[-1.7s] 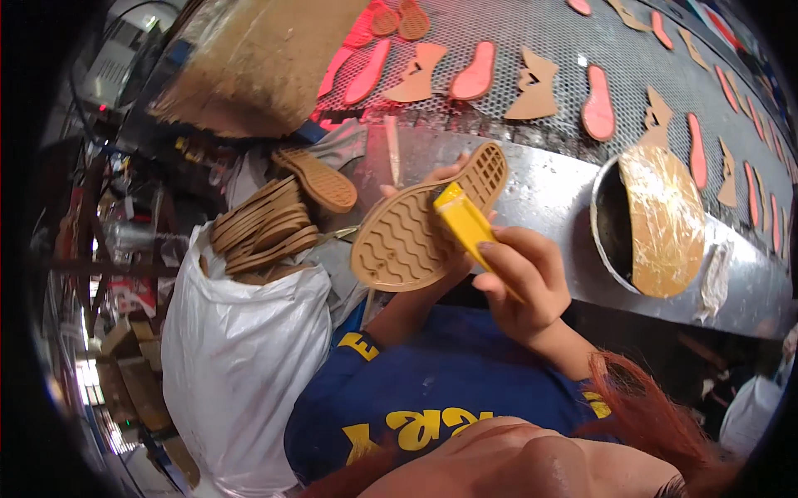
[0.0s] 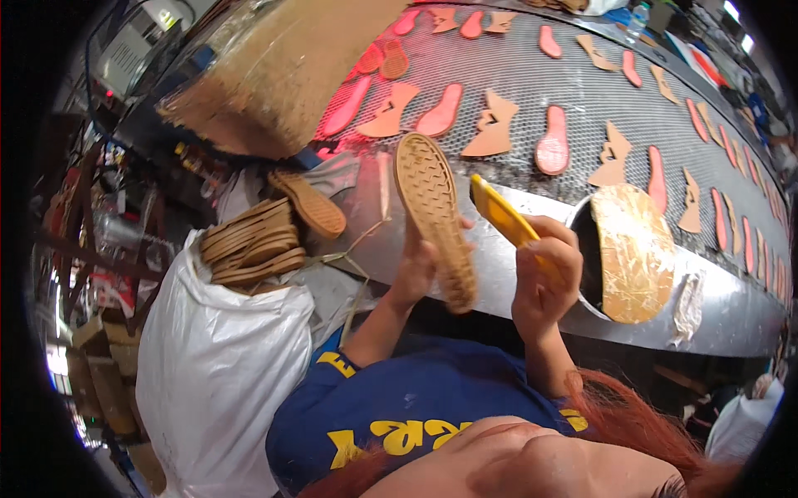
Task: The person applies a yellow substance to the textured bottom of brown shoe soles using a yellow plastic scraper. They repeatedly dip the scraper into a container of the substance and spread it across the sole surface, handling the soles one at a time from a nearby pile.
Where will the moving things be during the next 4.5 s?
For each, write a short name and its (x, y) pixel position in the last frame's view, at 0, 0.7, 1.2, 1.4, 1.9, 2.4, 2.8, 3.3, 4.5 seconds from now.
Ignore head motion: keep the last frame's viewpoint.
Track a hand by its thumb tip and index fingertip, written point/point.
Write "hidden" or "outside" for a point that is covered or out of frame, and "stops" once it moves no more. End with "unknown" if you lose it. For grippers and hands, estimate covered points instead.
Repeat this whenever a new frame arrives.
yellow plastic scraper: (509, 220) (485, 211) (465, 270) (472, 244) (560, 216) (597, 241) (617, 256) hidden (588, 265)
brown shoe sole: (435, 220) (454, 247) (454, 241) (451, 248) (467, 245) (428, 48) stops
brown shoe sole: (309, 203) (309, 203) (309, 203) (309, 203) (309, 203) (309, 203) (304, 200) (351, 202) (417, 220)
left hand: (429, 243)/(448, 212) (418, 227)/(471, 231) (417, 216)/(473, 228) (420, 215)/(475, 227) (443, 207)/(486, 204) (464, 139)/(446, 110) (334, 214)/(291, 203) (346, 231)/(311, 226) (407, 271)/(374, 220)
right hand: (513, 249)/(529, 242) (512, 229)/(506, 217) (498, 278)/(489, 265) (499, 275)/(486, 267) (581, 243)/(586, 227) (612, 267)/(618, 258) (631, 266)/(634, 259) (599, 268)/(598, 261) (594, 270)/(598, 260)

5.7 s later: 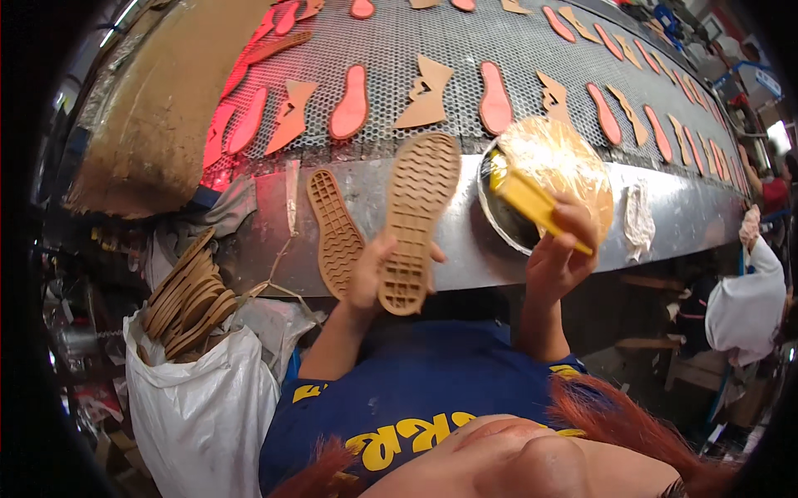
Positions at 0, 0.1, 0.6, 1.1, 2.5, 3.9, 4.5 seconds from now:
yellow plastic scraper: (534, 204) (501, 199) (486, 193) (444, 219) (439, 257) (509, 206) (452, 218)
brown shoe sole: (415, 220) (426, 226) (437, 239) (417, 237) (407, 213) (342, 242) (370, 260)
left hand: (388, 230)/(425, 222) (398, 238)/(438, 233) (413, 265)/(452, 255) (374, 254)/(437, 245) (355, 190)/(428, 189) (393, 253)/(343, 202) (418, 277)/(374, 228)
right hand: (566, 239)/(562, 208) (514, 243)/(531, 207) (484, 220)/(502, 195) (455, 256)/(469, 224) (484, 236)/(474, 232) (553, 219)/(540, 208) (463, 259)/(475, 232)

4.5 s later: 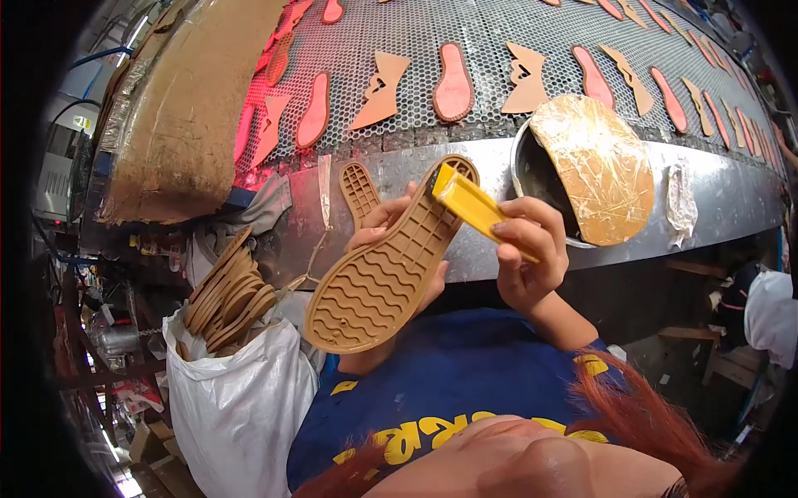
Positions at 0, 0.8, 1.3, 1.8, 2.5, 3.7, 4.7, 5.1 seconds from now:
yellow plastic scraper: (478, 209) (458, 218) (409, 243) (390, 250) (383, 278) (436, 161) (422, 322) (550, 221)
brown shoe sole: (388, 259) (381, 258) (331, 269) (327, 271) (341, 269) (362, 254) (375, 263) (412, 247)
left hand: (448, 269)/(398, 223) (450, 251)/(409, 198) (448, 221)/(396, 175) (445, 222)/(401, 175) (415, 220)/(428, 187) (348, 224)/(430, 191) (382, 204)/(445, 191) (404, 181)/(448, 178)
right hand: (490, 252)/(503, 223) (468, 261)/(484, 233) (425, 297)/(438, 260) (408, 301)/(421, 263) (417, 337)/(425, 289) (467, 186)/(463, 178) (458, 310)/(451, 309) (581, 231)/(591, 215)

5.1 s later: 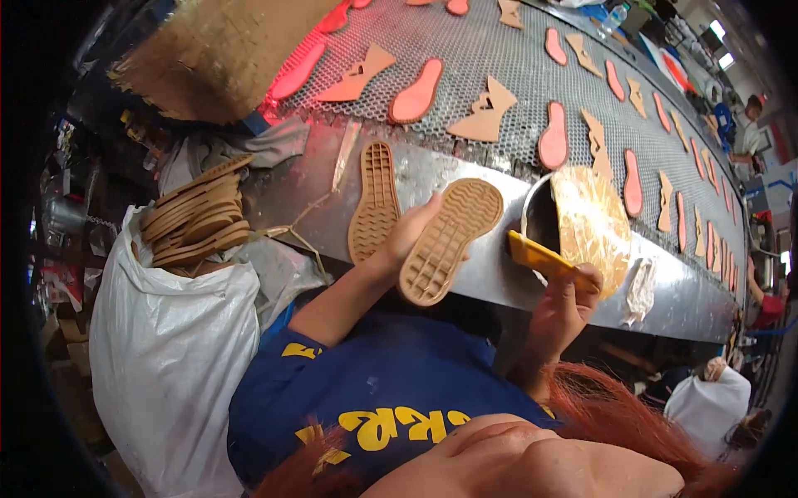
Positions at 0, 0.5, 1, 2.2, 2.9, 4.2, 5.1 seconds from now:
yellow plastic scraper: (546, 261) (560, 251) (552, 235) (531, 221) (529, 201) (481, 289) (495, 271)
brown shoe sole: (449, 239) (428, 26) stops
brown shoe sole: (374, 202) (374, 202) (391, 209) (457, 210) (486, 237) (464, 214) (481, 246)
left hand: (428, 178)/(465, 192) (428, 151)/(415, 129) (385, 245)/(354, 203) (423, 228)/(452, 205) (424, 276)/(482, 245) (404, 173)/(477, 190) (438, 185)/(504, 226)
right hand: (569, 278)/(581, 268) (581, 276)/(594, 267) (558, 241)/(559, 232) (544, 277)/(556, 251) (527, 250)/(542, 225) (513, 309)/(515, 302) (536, 247)/(534, 236)

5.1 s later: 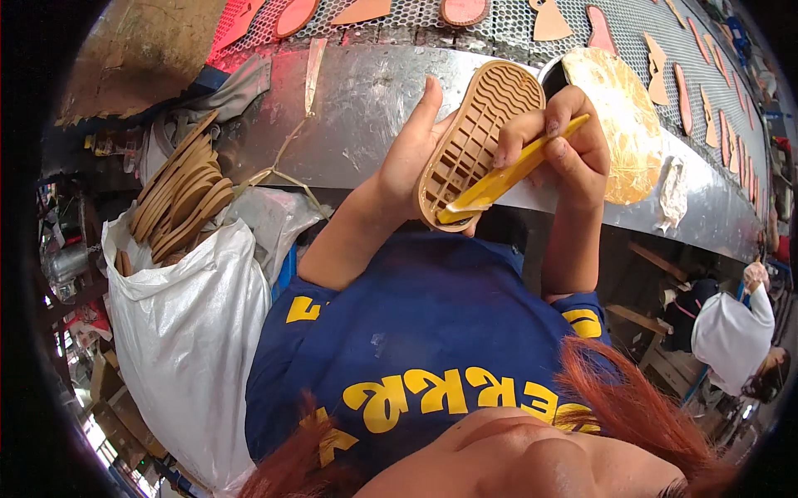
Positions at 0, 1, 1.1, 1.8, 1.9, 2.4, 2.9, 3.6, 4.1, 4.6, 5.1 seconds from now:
yellow plastic scraper: (509, 174) (562, 133) (560, 131) (544, 126) (535, 125) (463, 131) (409, 158) (397, 200) (466, 62) (465, 88) (488, 78)
brown shoe sole: (476, 143) (383, 137) (383, 136) (388, 148) (389, 150) (398, 152) (417, 140) (451, 147) (402, 128) (412, 150) (429, 150)
left hand: (422, 78)/(515, 116) (451, 157)/(352, 54) (451, 161)/(354, 55) (459, 184)/(384, 74) (460, 189)/(391, 78) (472, 163)/(463, 86) (467, 148)/(452, 85) (451, 167)/(451, 89) (326, 84)/(424, 73) (357, 84)/(445, 88) (378, 80)/(453, 81)
right hand: (559, 141)/(553, 127) (579, 138)/(574, 131) (581, 138)/(576, 131) (559, 168)/(567, 146) (543, 166)/(555, 147) (468, 209)/(500, 161) (418, 256)/(447, 197) (447, 296)/(459, 243) (499, 100)/(500, 92) (491, 106)/(490, 90) (510, 101)/(508, 80)

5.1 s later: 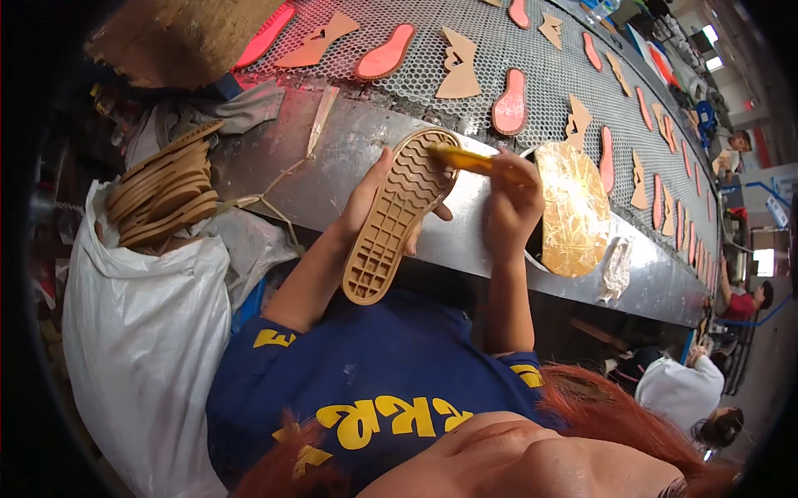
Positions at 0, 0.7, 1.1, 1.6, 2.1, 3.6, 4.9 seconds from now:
yellow plastic scraper: (471, 161) (496, 219) (541, 212) (515, 196) (541, 208) (587, 245) (589, 224)
brown shoe sole: (399, 214) (437, 171) (376, 8) stops
brown shoe sole: hidden hidden hidden hidden hidden (430, 188) (507, 182)
brown shoe sole: hidden hidden hidden hidden hidden (412, 133) (487, 161)
brown shoe sole: hidden hidden hidden hidden hidden (365, 146) (446, 167)
left hand: (382, 143)/(442, 157) (399, 103)/(434, 110) (396, 37)/(395, 29) (231, 155)/(212, 136) (212, 150)/(198, 121) (427, 269)/(430, 221) (504, 197)/(508, 175)
right hand: (484, 182)/(488, 165) (524, 242)/(533, 226) (563, 239)/(575, 228) (546, 203)/(556, 192) (563, 222)/(573, 211) (594, 262)/(601, 256) (606, 240)/(605, 229)

